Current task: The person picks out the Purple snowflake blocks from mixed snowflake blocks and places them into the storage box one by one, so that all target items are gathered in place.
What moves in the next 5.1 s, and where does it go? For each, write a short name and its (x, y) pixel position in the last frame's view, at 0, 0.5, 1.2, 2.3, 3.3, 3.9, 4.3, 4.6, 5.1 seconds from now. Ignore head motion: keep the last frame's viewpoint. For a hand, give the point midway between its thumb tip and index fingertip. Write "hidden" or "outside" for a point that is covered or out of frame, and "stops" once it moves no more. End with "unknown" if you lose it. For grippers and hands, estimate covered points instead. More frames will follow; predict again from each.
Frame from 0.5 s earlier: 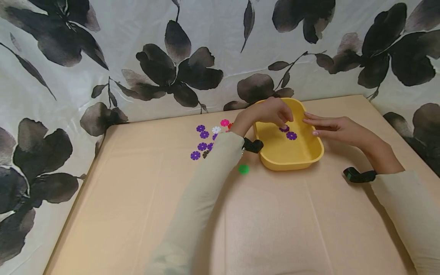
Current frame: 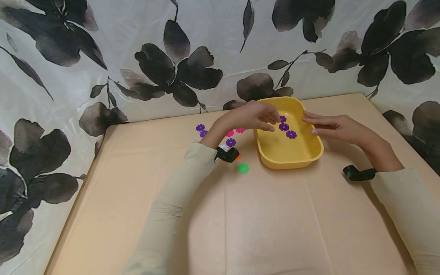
purple snowflake block: (195, 155) (195, 155) (195, 155) (195, 155) (196, 155) (198, 149) (200, 147) (205, 145) (210, 144)
left hand: (276, 126) (249, 130) (204, 139) (194, 153) (194, 156) (195, 151) (198, 148) (204, 146) (209, 145)

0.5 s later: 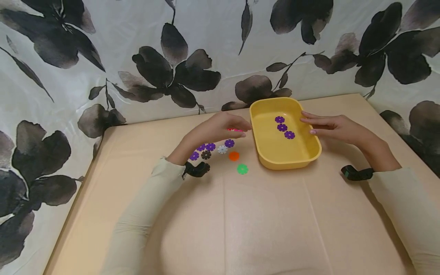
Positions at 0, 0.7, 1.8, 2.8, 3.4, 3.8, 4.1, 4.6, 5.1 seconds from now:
purple snowflake block: (194, 156) (194, 156) (194, 156) (195, 157) (196, 150) (198, 149) (203, 147) (208, 146) (217, 144)
left hand: (247, 133) (202, 141) (192, 155) (192, 158) (193, 153) (196, 150) (202, 149) (207, 147) (216, 146)

